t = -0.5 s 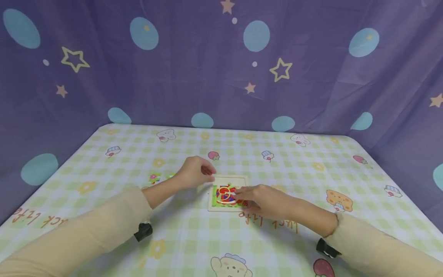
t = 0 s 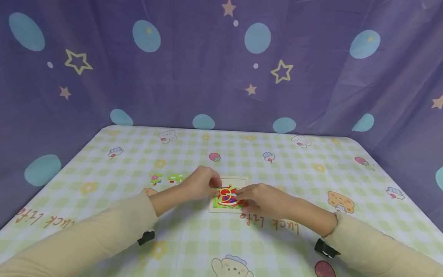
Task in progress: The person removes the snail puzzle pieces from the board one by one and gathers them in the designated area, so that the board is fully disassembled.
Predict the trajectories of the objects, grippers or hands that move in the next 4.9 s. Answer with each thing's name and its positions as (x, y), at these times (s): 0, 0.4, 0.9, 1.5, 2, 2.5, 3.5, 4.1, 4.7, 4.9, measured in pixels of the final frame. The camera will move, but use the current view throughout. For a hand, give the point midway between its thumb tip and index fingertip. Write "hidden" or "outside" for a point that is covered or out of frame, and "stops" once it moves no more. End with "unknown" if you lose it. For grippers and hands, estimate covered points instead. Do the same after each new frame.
puzzle piece with red snail head: (223, 193) (223, 192) (222, 192) (222, 191) (221, 191) (221, 191) (196, 195) (170, 196) (154, 193) (155, 193)
left hand: (215, 192) (213, 191) (214, 191) (214, 188) (213, 185) (212, 186) (189, 188) (162, 191) (146, 190) (146, 188)
right hand: (233, 206) (222, 207) stops

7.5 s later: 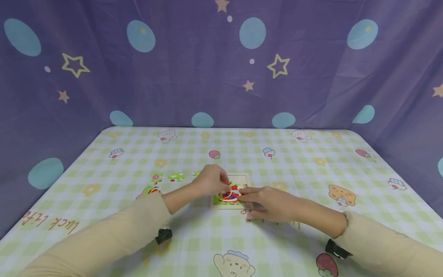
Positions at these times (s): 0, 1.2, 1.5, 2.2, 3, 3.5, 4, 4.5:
puzzle piece with striped shell top: (232, 189) (232, 188) (230, 186) (198, 183) (172, 182) (171, 190) stops
left hand: (224, 188) (226, 184) (222, 181) (193, 179) (166, 179) (166, 187) stops

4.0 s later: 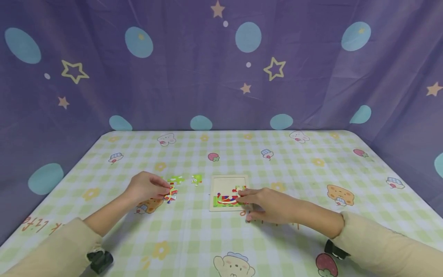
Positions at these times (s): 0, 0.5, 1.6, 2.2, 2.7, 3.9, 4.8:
pale green edge puzzle piece: (239, 189) (239, 189) (239, 189) (241, 189) (241, 189) (241, 188) (226, 181)
left hand: (165, 191) (165, 190) (223, 185) (232, 188) (232, 187) (232, 185) (216, 177)

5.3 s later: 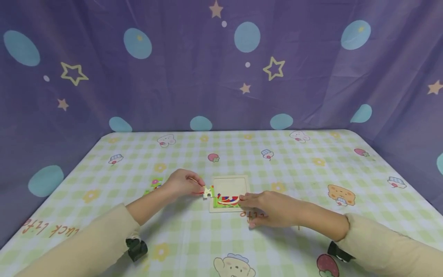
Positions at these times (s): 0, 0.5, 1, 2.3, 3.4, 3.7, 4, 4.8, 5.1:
pale green edge puzzle piece: (208, 192) (195, 195) (194, 195) hidden hidden hidden hidden hidden hidden
green corner puzzle piece with purple dot: (219, 202) (219, 202) (219, 202) (219, 203) (219, 203) (219, 203) (218, 203) (204, 199) (190, 199)
left hand: (200, 188) (187, 192) (188, 189) (215, 201) (215, 199) (214, 198) (214, 195) (198, 192) (184, 193)

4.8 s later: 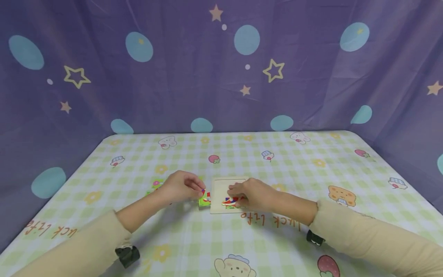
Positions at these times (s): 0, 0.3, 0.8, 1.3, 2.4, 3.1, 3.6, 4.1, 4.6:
green corner puzzle piece with purple dot: (205, 200) (191, 200) (163, 206) (144, 215) stops
left hand: (198, 193) (185, 194) (160, 199) (141, 208) (179, 189) (220, 200) (223, 202) (224, 201) (225, 200)

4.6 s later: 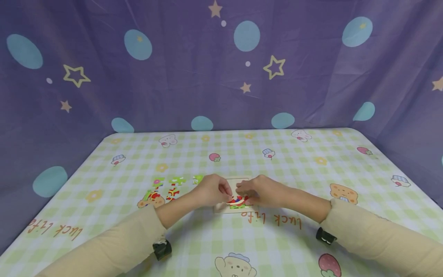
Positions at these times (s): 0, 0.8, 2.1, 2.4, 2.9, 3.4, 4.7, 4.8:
puzzle piece with red and blue shell bottom: (235, 202) (225, 201) (172, 212) (168, 212) (167, 211) (169, 214) stops
left hand: (226, 198) (218, 197) (167, 207) (162, 208) (161, 209) (162, 204) (216, 194) (218, 195)
right hand: (235, 198) (236, 198) (236, 198) (235, 197) (236, 198) (236, 198) (245, 202) (245, 203)

